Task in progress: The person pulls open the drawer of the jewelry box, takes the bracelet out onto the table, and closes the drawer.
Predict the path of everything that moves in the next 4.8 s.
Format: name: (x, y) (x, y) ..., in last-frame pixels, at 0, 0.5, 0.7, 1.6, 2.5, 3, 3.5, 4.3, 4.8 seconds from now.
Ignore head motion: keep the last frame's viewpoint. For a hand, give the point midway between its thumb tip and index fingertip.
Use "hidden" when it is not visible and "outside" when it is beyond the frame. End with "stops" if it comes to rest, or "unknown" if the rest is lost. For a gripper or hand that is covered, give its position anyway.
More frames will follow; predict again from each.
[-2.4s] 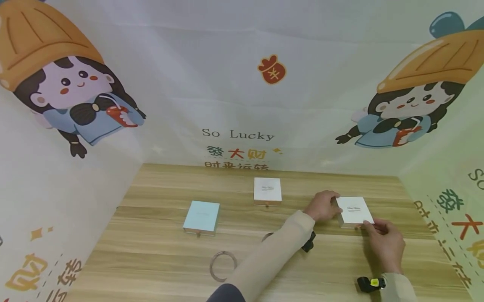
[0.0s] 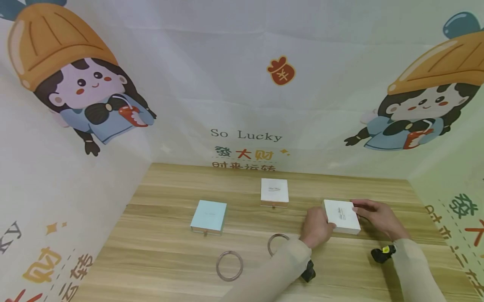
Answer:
left hand: (319, 223) (318, 220) (319, 215) (327, 211) stops
right hand: (337, 200) (337, 199) (341, 196) (342, 211) (343, 211) (345, 213) (348, 212) (349, 213) (352, 213)

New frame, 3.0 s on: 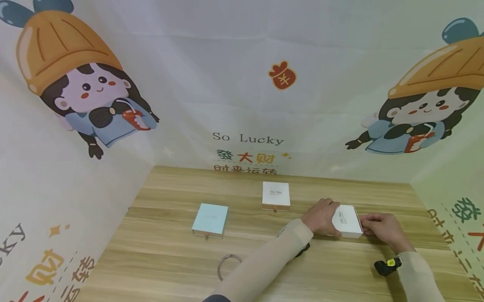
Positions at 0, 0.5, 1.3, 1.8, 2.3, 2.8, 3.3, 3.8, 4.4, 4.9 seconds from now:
right hand: (347, 216) (350, 215) (351, 216) (354, 216) (357, 217) (361, 217) (365, 217) stops

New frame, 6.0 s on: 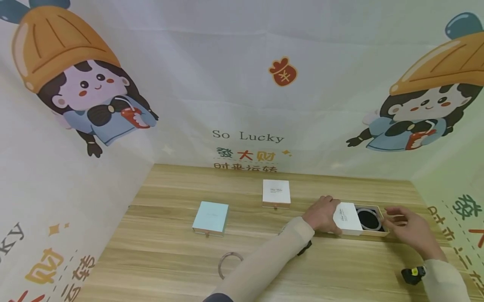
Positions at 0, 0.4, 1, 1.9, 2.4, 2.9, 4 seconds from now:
silver bangle bracelet: (368, 219) (368, 219) (368, 218) (367, 216) (370, 216) (364, 224) (352, 264)
right hand: (365, 210) (355, 213) (347, 213) (345, 213) (347, 211) (342, 216) (331, 255)

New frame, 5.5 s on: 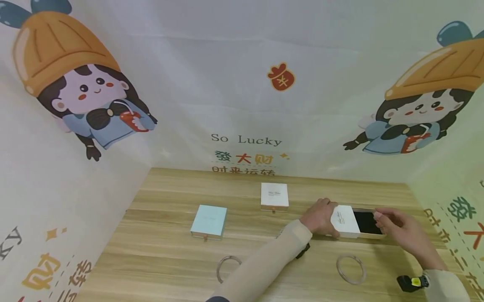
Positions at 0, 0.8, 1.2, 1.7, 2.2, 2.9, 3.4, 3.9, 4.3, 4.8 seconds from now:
right hand: (359, 207) (370, 210) (367, 215) (367, 217) (367, 218) (366, 220) (365, 217) (363, 216) (360, 217) (356, 217)

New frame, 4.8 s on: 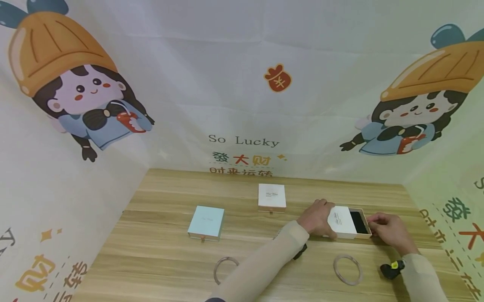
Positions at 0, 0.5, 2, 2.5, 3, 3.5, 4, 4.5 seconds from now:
left hand: (323, 216) (324, 216) (326, 212) (319, 213) (318, 223) (317, 222) (313, 217) (309, 207)
right hand: (353, 218) (348, 217) (337, 211) (338, 200) (330, 204) (331, 207) (335, 210) (337, 215)

